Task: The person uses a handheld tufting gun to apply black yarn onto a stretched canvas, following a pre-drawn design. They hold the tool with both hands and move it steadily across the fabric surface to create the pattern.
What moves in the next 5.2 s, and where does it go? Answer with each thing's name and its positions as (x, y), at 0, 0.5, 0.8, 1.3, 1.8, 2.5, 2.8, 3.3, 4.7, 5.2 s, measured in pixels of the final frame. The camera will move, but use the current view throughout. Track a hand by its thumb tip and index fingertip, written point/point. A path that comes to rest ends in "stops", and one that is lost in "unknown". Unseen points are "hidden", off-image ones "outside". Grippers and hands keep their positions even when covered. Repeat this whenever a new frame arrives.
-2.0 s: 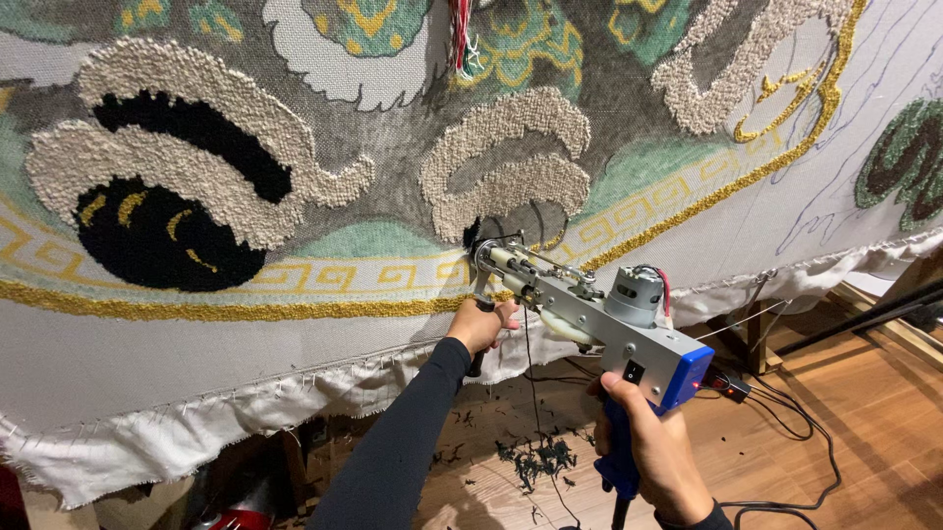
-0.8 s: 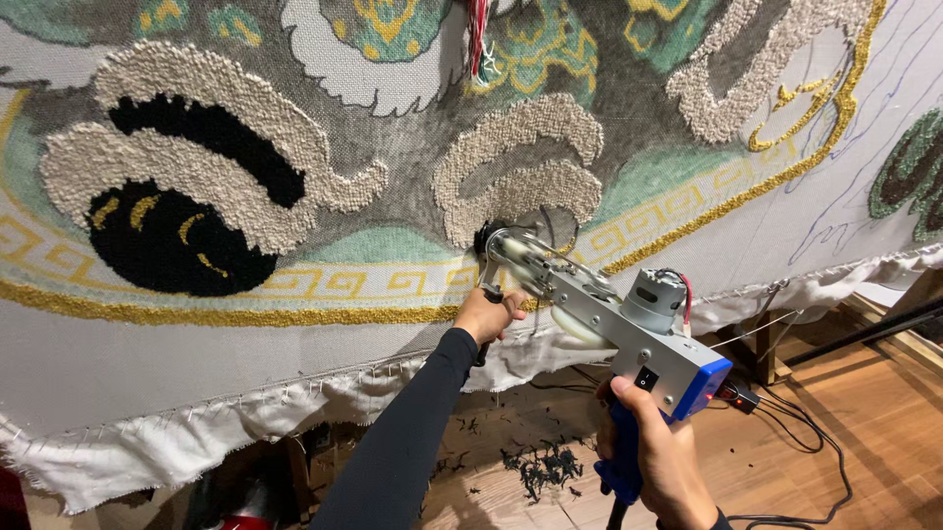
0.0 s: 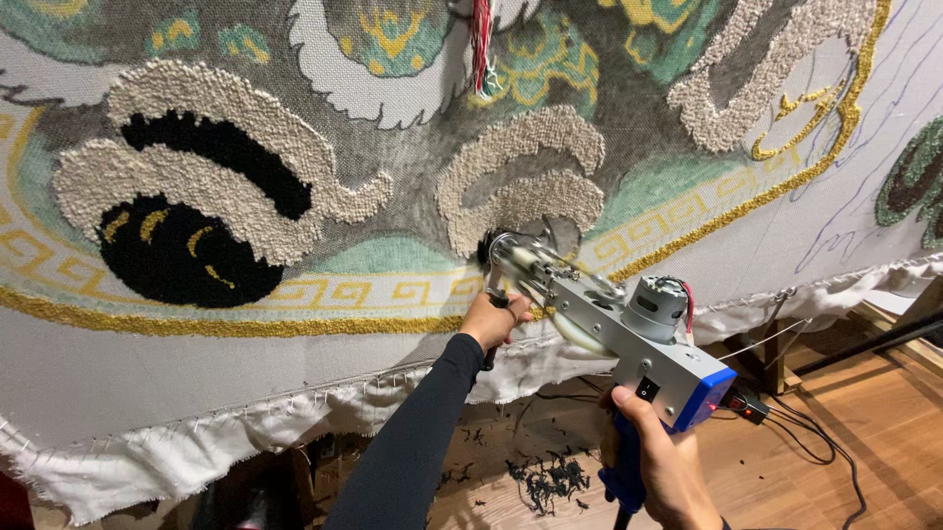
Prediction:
silver and blue tufting gun: (629, 343) (631, 343) (629, 343) (632, 341) (685, 344) (731, 362) (720, 359) (691, 357) (650, 342) (625, 349)
left hand: (526, 300)/(522, 303) (522, 298)/(521, 299) (525, 297)/(522, 298) (526, 293)/(525, 298) (560, 307)/(561, 301) (582, 326)/(583, 320) (576, 338)/(576, 346) (562, 349)/(556, 357) (545, 327)/(543, 332) (528, 313)/(528, 323)
right hand: (622, 394)/(614, 404) (622, 395)/(607, 402) (621, 392)/(613, 405) (622, 389)/(613, 403) (699, 408)/(688, 424) (764, 433)/(701, 420) (750, 431)/(692, 416) (717, 420)/(665, 417) (666, 397)/(662, 427) (629, 401)/(634, 416)

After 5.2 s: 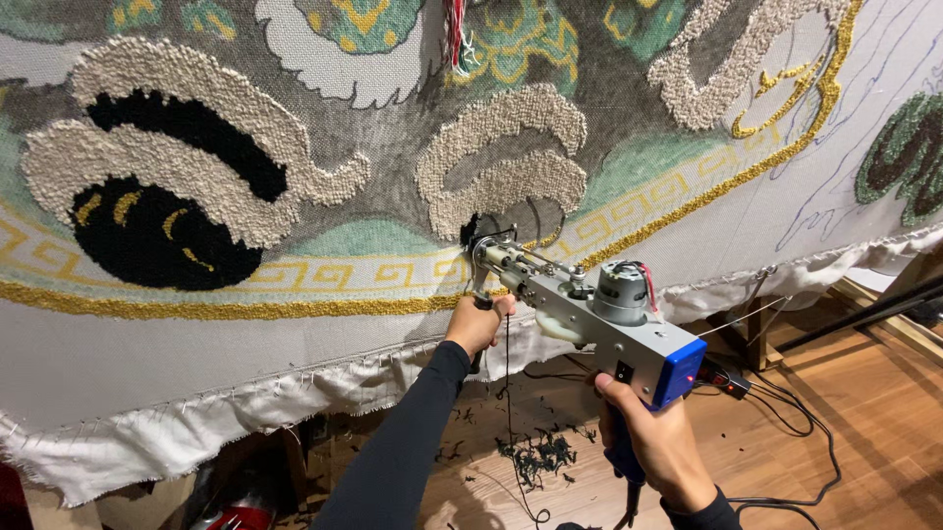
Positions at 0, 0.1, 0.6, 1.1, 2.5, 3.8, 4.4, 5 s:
silver and blue tufting gun: (604, 330) (606, 329) (610, 326) (611, 324) (692, 333) (669, 338) (665, 336) (663, 332)
left hand: (510, 296)/(511, 307) (511, 297)/(510, 305) (512, 294)/(512, 300) (508, 287)/(510, 292) (562, 308)/(558, 303) (548, 336)/(545, 339) (546, 332)/(540, 340) (546, 328)/(539, 341)
right hand: (604, 380)/(610, 393) (607, 377)/(607, 390) (607, 374)/(606, 393) (604, 369)/(604, 391) (715, 398)/(666, 382) (692, 397)/(647, 391) (683, 392)/(638, 390) (682, 389)/(636, 388)

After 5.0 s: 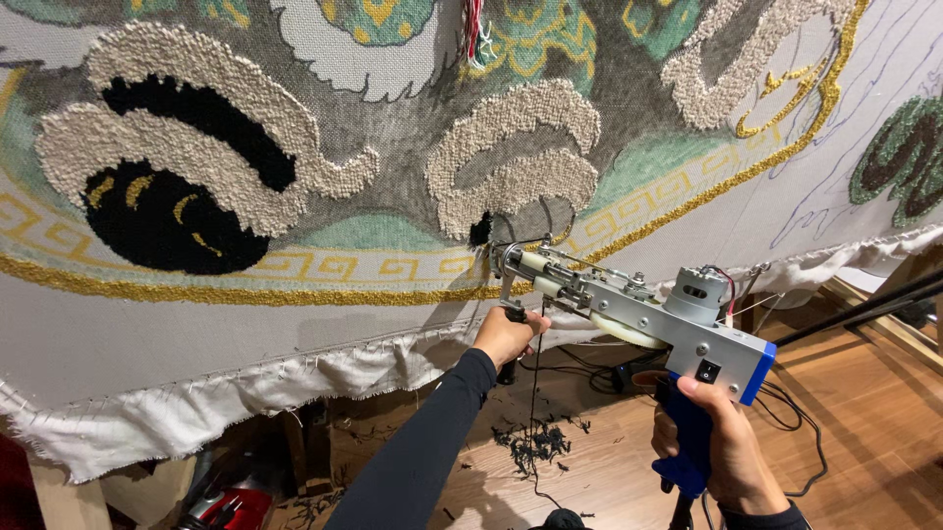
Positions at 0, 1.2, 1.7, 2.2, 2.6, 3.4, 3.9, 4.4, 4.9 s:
silver and blue tufting gun: (667, 325) (609, 325) (619, 318) (621, 316) (625, 313) (624, 314) (648, 318) (700, 326) (717, 327)
left hand: (549, 320)/(542, 333) (517, 290)/(516, 300) (519, 284)/(518, 295) (519, 280)/(518, 286) (518, 271)/(521, 280) (521, 273)/(517, 279) (536, 294)/(532, 279) (560, 298)/(552, 281) (569, 296)/(571, 290)
right hand: (686, 381)/(640, 380) (610, 374)/(615, 399) (616, 365)/(616, 395) (618, 365)/(613, 378) (619, 362)/(607, 371) (620, 364)/(604, 377) (656, 375)/(647, 398) (730, 394)/(671, 375) (749, 397)/(680, 379)

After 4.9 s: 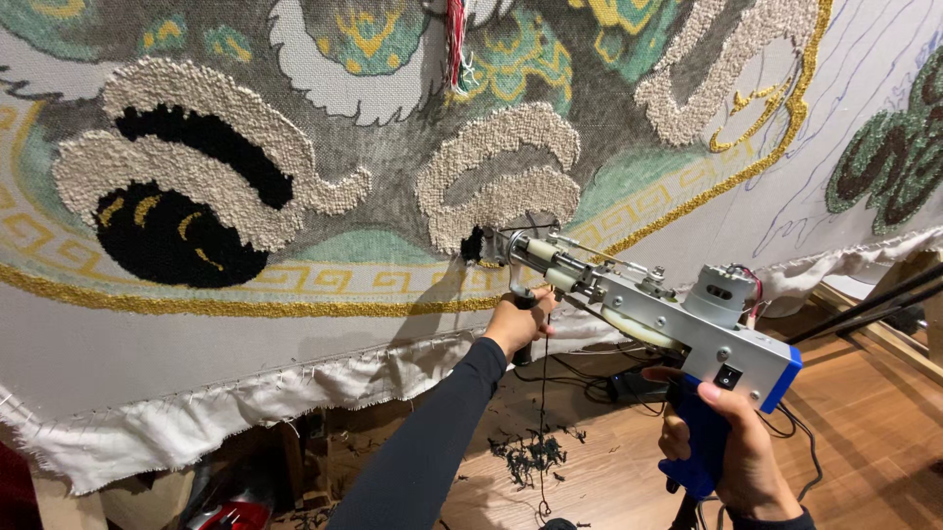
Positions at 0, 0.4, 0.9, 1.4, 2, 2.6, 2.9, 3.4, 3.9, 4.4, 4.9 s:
silver and blue tufting gun: (685, 325) (695, 327) (667, 333) (657, 330) (650, 326) (628, 321) (602, 323) (595, 328) (597, 324) (601, 319) (599, 314)
left hand: (551, 301)/(554, 295) (551, 307)/(556, 313) (545, 331)/(548, 335) (543, 332)/(537, 340) (539, 332)/(533, 340) (527, 314)/(527, 323) (512, 305)/(512, 314) (507, 300)/(504, 314) (507, 295)/(509, 306) (506, 289)/(506, 286) (507, 282)/(507, 282)
right hand: (708, 385)/(651, 373) (719, 385)/(656, 371) (690, 384)/(640, 379) (680, 379)/(631, 379) (670, 375)/(625, 375) (637, 367)/(616, 384) (601, 368)/(602, 393) (590, 371)/(579, 380) (591, 368)/(581, 380) (591, 364)/(587, 377) (591, 360)/(582, 369)

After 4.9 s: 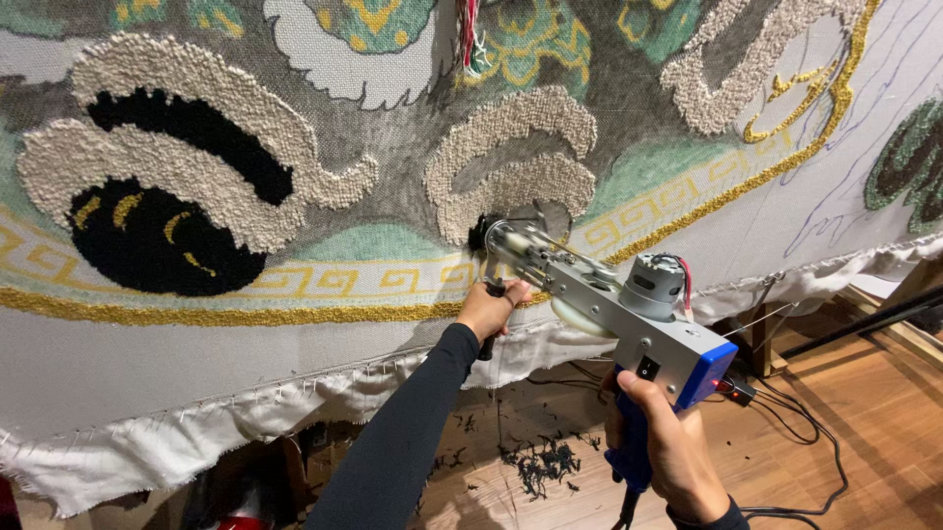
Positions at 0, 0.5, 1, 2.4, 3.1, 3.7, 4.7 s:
silver and blue tufting gun: (629, 322) (635, 322) (637, 320) (737, 340) (699, 336) (705, 334) (691, 330)
left hand: (525, 285)/(524, 284) (523, 282)/(524, 280) (525, 281)/(525, 278) (587, 321)/(582, 311) (573, 338)/(572, 347) (574, 338)/(575, 345) (569, 330)/(564, 339)
right hand: (629, 378)/(616, 387) (632, 378)/(617, 391) (635, 376)/(622, 386) (772, 406)/(703, 390) (727, 394)/(676, 384) (731, 390)/(679, 385) (715, 386)/(662, 383)

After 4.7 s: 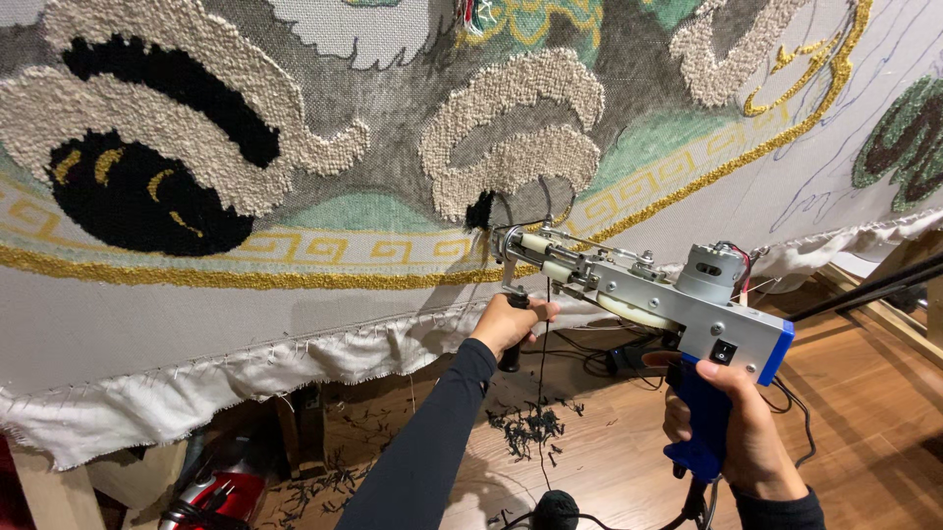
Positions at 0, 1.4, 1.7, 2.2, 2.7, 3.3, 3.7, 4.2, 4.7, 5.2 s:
silver and blue tufting gun: (681, 308) (681, 306) (672, 304) (626, 307) (634, 302) (638, 296) (639, 292) (639, 285) (642, 283) (660, 292)
left hand: (557, 306)/(552, 316) (556, 293)/(555, 310) (551, 292)/(549, 308) (531, 281)/(531, 297) (526, 272)/(523, 288) (525, 267)/(524, 275) (527, 262)/(527, 276) (527, 255)/(524, 264) (525, 251)/(526, 260) (540, 265)/(538, 252)
right hand: (704, 365)/(649, 361) (706, 361)/(651, 357) (695, 359)/(641, 357) (635, 371)/(634, 378) (639, 357)/(622, 367) (641, 350)/(616, 363) (642, 346)/(619, 359) (642, 343)/(618, 357) (644, 342)/(620, 353) (670, 355)/(631, 349)

